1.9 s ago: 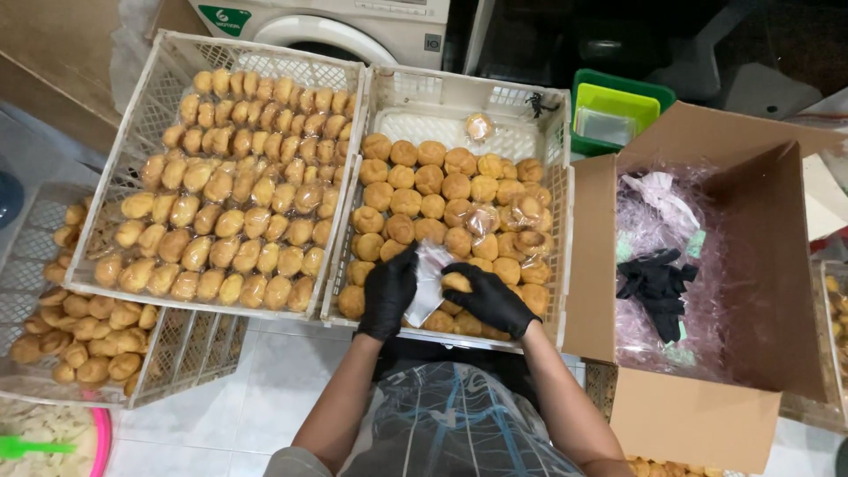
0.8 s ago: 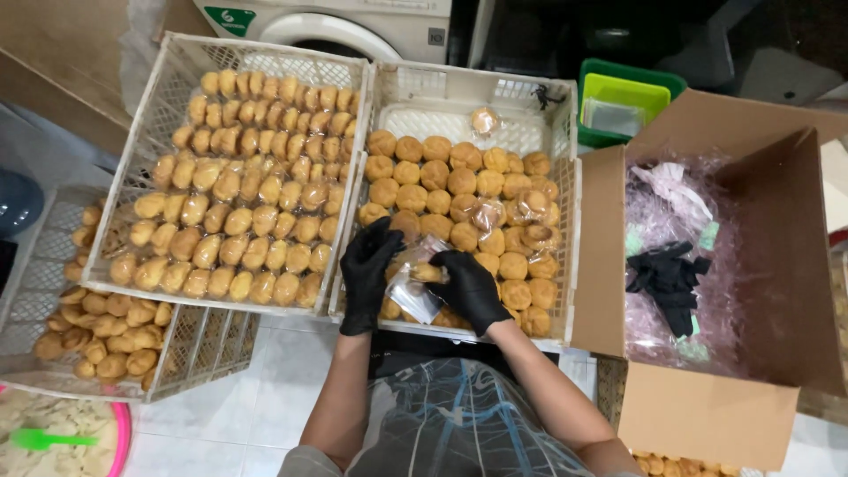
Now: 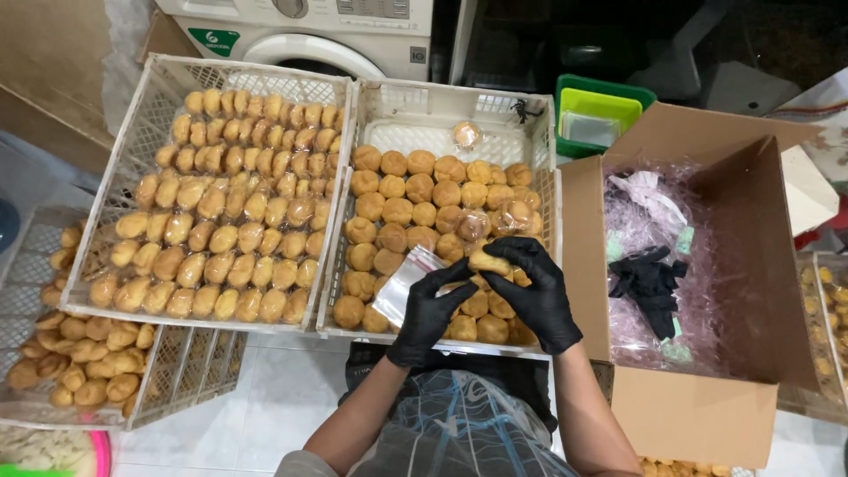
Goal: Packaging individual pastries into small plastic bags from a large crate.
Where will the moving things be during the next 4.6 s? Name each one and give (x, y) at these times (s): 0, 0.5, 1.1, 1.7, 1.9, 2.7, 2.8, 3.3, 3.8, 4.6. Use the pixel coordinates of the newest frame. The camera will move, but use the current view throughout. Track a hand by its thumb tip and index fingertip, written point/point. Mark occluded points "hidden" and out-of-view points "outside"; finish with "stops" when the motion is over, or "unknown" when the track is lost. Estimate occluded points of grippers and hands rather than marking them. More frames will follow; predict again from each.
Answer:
round golden pastry: (489, 262) (491, 287) (490, 278) (487, 279) (487, 282) (486, 299) (485, 298) (486, 288) (497, 279) (473, 266)
small clear plastic bag: (466, 269) (467, 272) (468, 275) (473, 281) (475, 282) (481, 298) (481, 297) (484, 287) (493, 279) (474, 263)
left hand: (480, 287)/(468, 262) (454, 282)/(445, 240) (477, 289)/(476, 271) (484, 301)/(471, 271) (479, 303)/(467, 270) (498, 318)/(488, 275) (495, 316)/(485, 272) (496, 306)/(485, 267) (502, 299)/(494, 253) (489, 266)/(484, 233)
right hand: (482, 272)/(490, 246) (488, 295)/(495, 266) (482, 283)/(491, 260) (488, 290)/(492, 265) (484, 292)/(483, 270) (489, 304)/(492, 289) (489, 301)/(492, 285) (491, 293)/(487, 272) (503, 276)/(505, 265) (495, 261)/(488, 248)

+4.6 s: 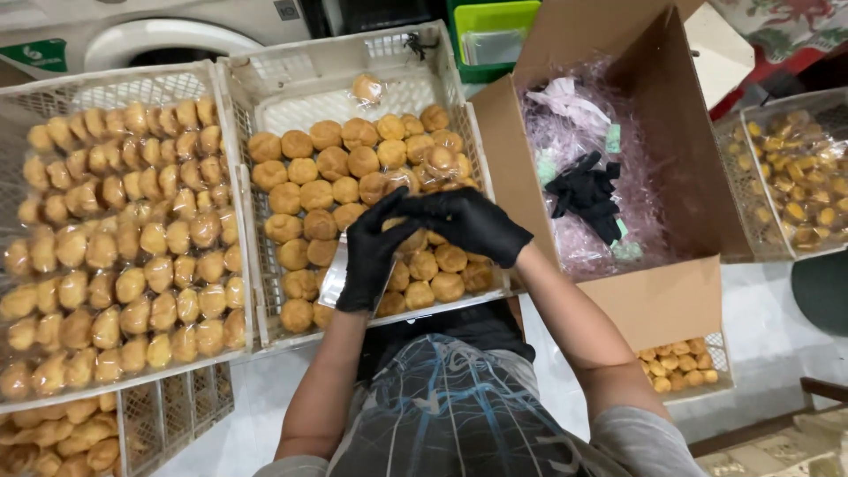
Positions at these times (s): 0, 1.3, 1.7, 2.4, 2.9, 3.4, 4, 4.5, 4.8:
round golden pastry: (404, 232) (432, 232) (432, 231) (440, 268) (451, 234) (451, 234) (451, 234) hidden hidden
round golden pastry: (435, 118) (435, 118) (435, 118) (435, 118) (435, 118) (423, 137) (402, 170) (423, 224) (414, 222)
stack of clear plastic bags: (339, 272) (339, 272) (339, 272) (339, 272) (339, 272) (340, 271) (295, 280) stops
small clear plastic bag: (405, 228) (435, 224) (434, 226) (440, 264) (452, 233) (452, 233) (452, 233) hidden hidden
small clear plastic bag: hidden hidden hidden hidden hidden hidden (344, 210) (407, 228) (401, 232)
left hand: (420, 227)/(406, 193) (426, 217)/(429, 185) (430, 226)/(437, 203) (411, 267)/(418, 260) (333, 239)/(324, 196) (331, 233)/(320, 229) (336, 220)/(331, 210) (402, 229)/(402, 219) (416, 245)/(397, 218)
right hand: (421, 222)/(410, 210) (608, 103)/(617, 104) (446, 226)/(453, 212) (445, 231)/(436, 229) (465, 193)/(466, 188) (410, 111)/(407, 85) (396, 187)/(393, 137) (426, 200)/(429, 198) (410, 241)/(414, 200)

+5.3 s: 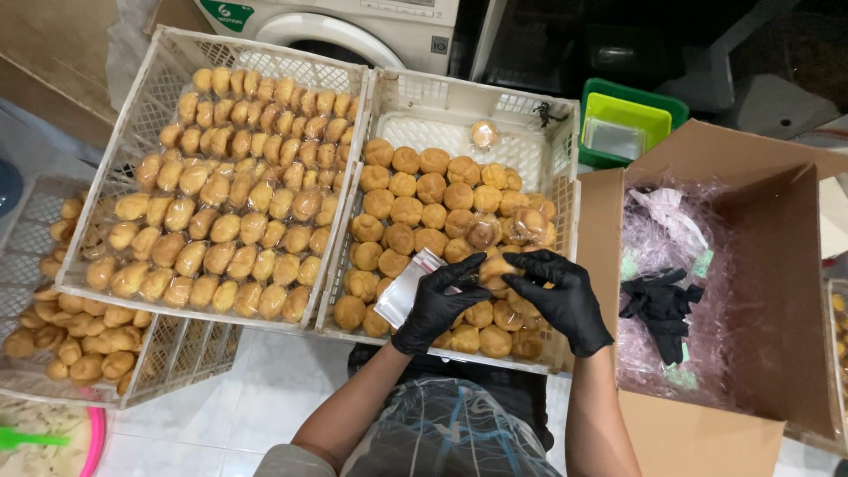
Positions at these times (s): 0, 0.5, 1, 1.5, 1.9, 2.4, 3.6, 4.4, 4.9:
round golden pastry: (497, 272) (500, 272) (486, 284) (488, 286) (479, 293) (473, 291) (488, 280) (495, 299) (492, 291)
small clear plastic bag: (485, 274) (489, 274) (481, 285) (485, 287) (479, 292) (476, 291) (492, 274) (495, 297) (492, 291)
left hand: (487, 290)/(479, 255) (492, 295)/(483, 262) (496, 301)/(485, 268) (498, 301)/(491, 268) (500, 303)/(494, 271) (507, 296)/(502, 270) (489, 276)/(500, 248) (482, 292)/(492, 282) (427, 276)/(408, 253)
right hand: (502, 278)/(505, 259) (507, 274)/(510, 259) (491, 289)/(495, 271) (503, 291)/(500, 277) (510, 296)/(498, 284) (501, 298)/(492, 293) (690, 216)/(676, 222) (510, 282)/(501, 273) (520, 267)/(516, 266)

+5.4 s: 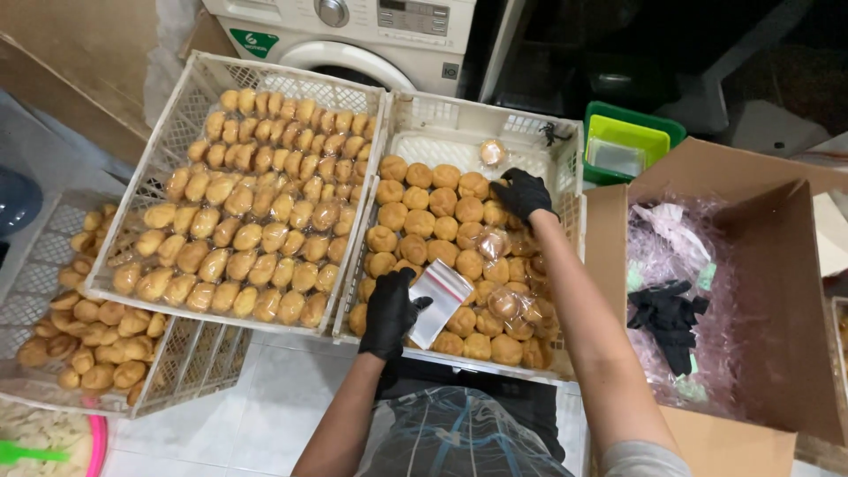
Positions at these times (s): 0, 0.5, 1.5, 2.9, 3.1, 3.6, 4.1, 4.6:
round golden pastry: (499, 194) (495, 194) (488, 292) (490, 315) (483, 323) (477, 328) (485, 340) (501, 346)
small clear plastic bag: hidden hidden (479, 290) (487, 315) (485, 321) (480, 319) (501, 325) (506, 338)
left hand: (431, 296)/(413, 275) (419, 284)/(416, 275) (475, 301)/(474, 284) (506, 329)/(499, 298) (514, 334)/(506, 305) (496, 310)/(491, 281) (498, 322)/(499, 290) (502, 311)/(512, 296)
right hand: (489, 182)/(503, 174) (492, 182)/(490, 175) (489, 277)/(493, 275) (501, 316)/(496, 306) (499, 320)/(498, 311) (492, 296)/(498, 283) (545, 272)/(555, 268) (520, 310)/(530, 304)

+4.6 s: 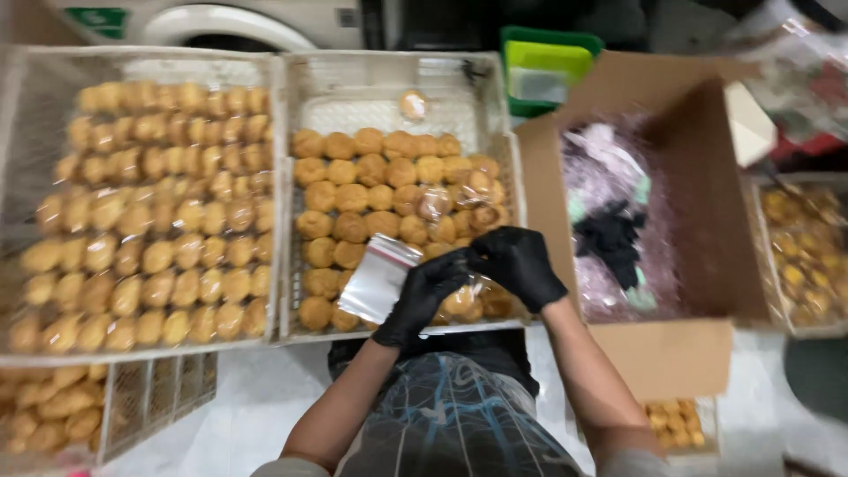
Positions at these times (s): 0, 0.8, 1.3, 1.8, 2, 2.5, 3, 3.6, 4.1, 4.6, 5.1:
round golden pastry: (457, 299) (420, 263) (417, 262) (427, 257) (430, 274) (476, 255) (476, 255) hidden hidden hidden hidden
round golden pastry: (448, 146) (448, 146) (448, 146) (448, 146) (448, 146) (448, 146) (427, 183) (392, 245) (410, 238) (413, 242) (412, 246)
stack of clear plastic bags: (376, 278) (376, 278) (376, 278) (376, 278) (376, 278) (376, 278) (358, 280) (345, 284) (316, 280) (315, 296) (315, 296)
small clear plastic bag: (461, 290) (422, 251) (419, 255) (426, 251) (431, 272) (476, 255) (476, 255) hidden hidden hidden hidden
small clear plastic bag: hidden hidden hidden hidden hidden hidden hidden hidden (373, 248) (400, 249) (402, 252)
left hand: (452, 264)/(460, 247) (415, 269)/(427, 235) (428, 277)/(414, 224) (420, 270)/(416, 239) (427, 281)/(419, 253) (379, 274)/(350, 257) (353, 263)/(357, 247) (356, 261)/(350, 251) (364, 249)/(353, 239) (399, 255)/(399, 239) (401, 258)/(397, 236)
right hand: (467, 261)/(476, 252) (625, 154)/(614, 156) (488, 242)/(474, 195) (442, 244)/(436, 221) (445, 254)/(439, 253) (482, 215)/(487, 214) (428, 142)/(442, 130) (386, 246)/(368, 225) (402, 242)/(406, 206) (412, 225)/(421, 227) (413, 225)/(423, 233)

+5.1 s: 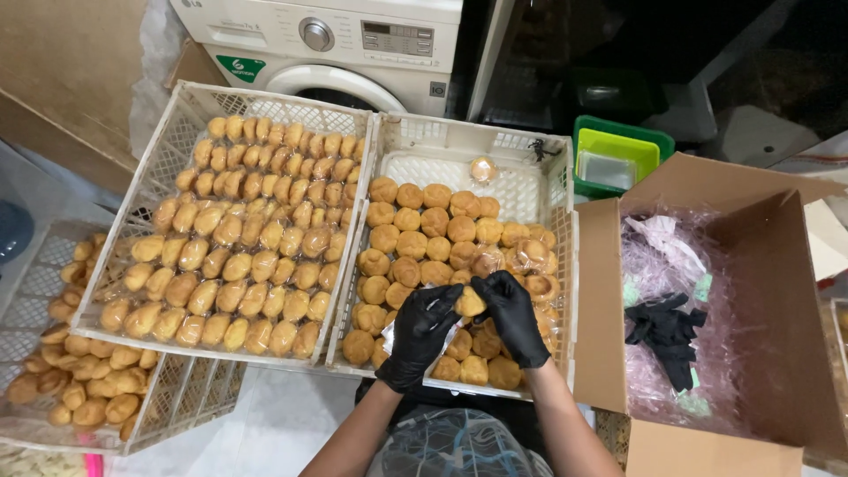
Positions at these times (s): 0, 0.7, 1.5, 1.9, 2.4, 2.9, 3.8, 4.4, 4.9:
round golden pastry: (469, 301) (463, 299) (468, 316) (463, 332) (489, 337) (485, 324) (460, 300) (471, 320) (474, 336)
small clear plastic bag: (460, 305) (457, 306) (462, 318) (466, 331) (489, 331) (493, 316) (466, 289) (471, 316) (474, 331)
left hand: (459, 310)/(460, 289) (468, 321)/(460, 286) (474, 330)/(471, 299) (491, 343)/(490, 316) (501, 327)/(497, 295) (487, 309)/(491, 283) (458, 288)/(465, 271) (454, 298)/(469, 291) (476, 344)/(461, 288)
right hand: (474, 281)/(482, 290) (464, 313)/(465, 293) (465, 321)/(466, 303) (494, 339)/(481, 337) (490, 308)/(496, 298) (668, 276)/(684, 256) (479, 298)/(484, 281) (484, 306)/(481, 297) (488, 318)/(487, 305)

